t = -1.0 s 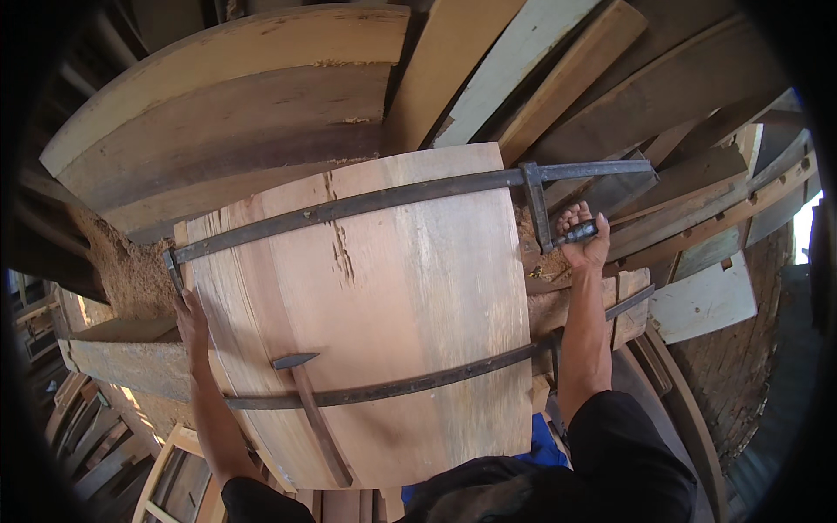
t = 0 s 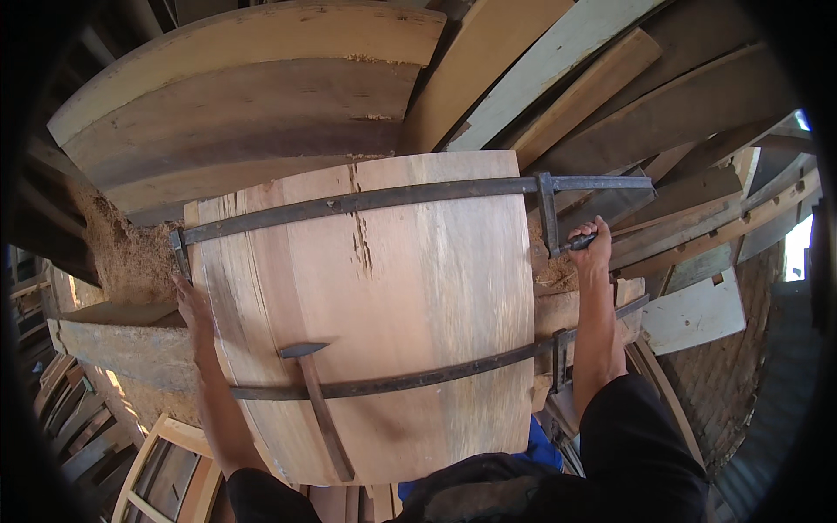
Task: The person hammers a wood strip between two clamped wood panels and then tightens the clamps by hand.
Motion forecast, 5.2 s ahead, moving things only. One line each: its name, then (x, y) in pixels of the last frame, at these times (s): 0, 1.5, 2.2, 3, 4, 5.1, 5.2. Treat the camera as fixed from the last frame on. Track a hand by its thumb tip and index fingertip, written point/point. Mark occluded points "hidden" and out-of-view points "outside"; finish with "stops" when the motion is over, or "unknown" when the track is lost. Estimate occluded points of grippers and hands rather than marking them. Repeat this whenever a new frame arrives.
long steel bar clamp: (421, 194) (437, 192) (437, 192) (374, 194) (377, 194) (433, 192) (433, 192)
left hand: (177, 275)/(178, 278) (172, 279)/(171, 281) (173, 290)/(160, 287) (172, 278)/(190, 265) (174, 284)/(183, 275) (173, 283)/(168, 281) (175, 283)/(169, 280)

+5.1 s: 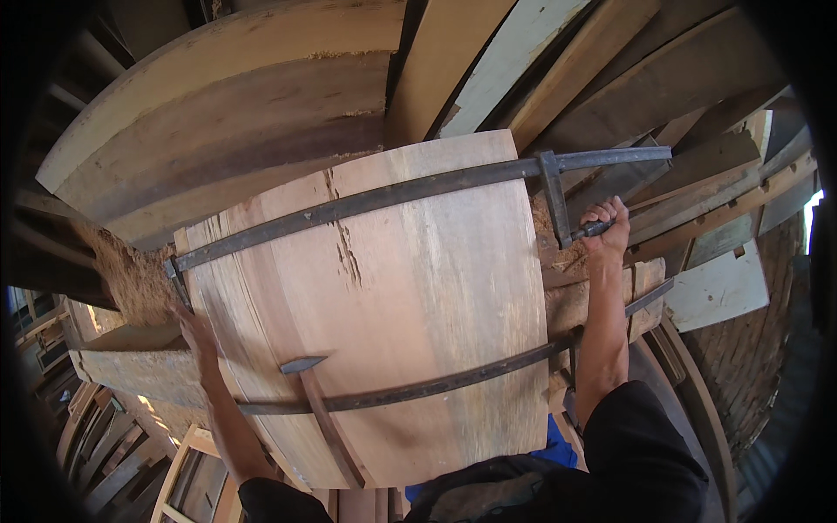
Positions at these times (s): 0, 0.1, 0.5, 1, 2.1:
long steel bar clamp: (421, 188) (422, 188) (423, 187) (433, 175) (433, 175)
long steel bar clamp: (451, 382) (451, 382) (451, 382) (451, 382) (469, 347)
wooden-handled hammer: (322, 412) (322, 412) (322, 412) (322, 412) (345, 412)
left hand: (179, 306)/(175, 303) (180, 306)/(176, 302) (183, 291)/(179, 292) (196, 305)/(184, 308) (422, 386)/(405, 371)
right hand: (616, 196)/(616, 210) (616, 196)/(616, 209) (609, 197)/(607, 204) (630, 345)/(630, 344) (611, 370)/(601, 372)

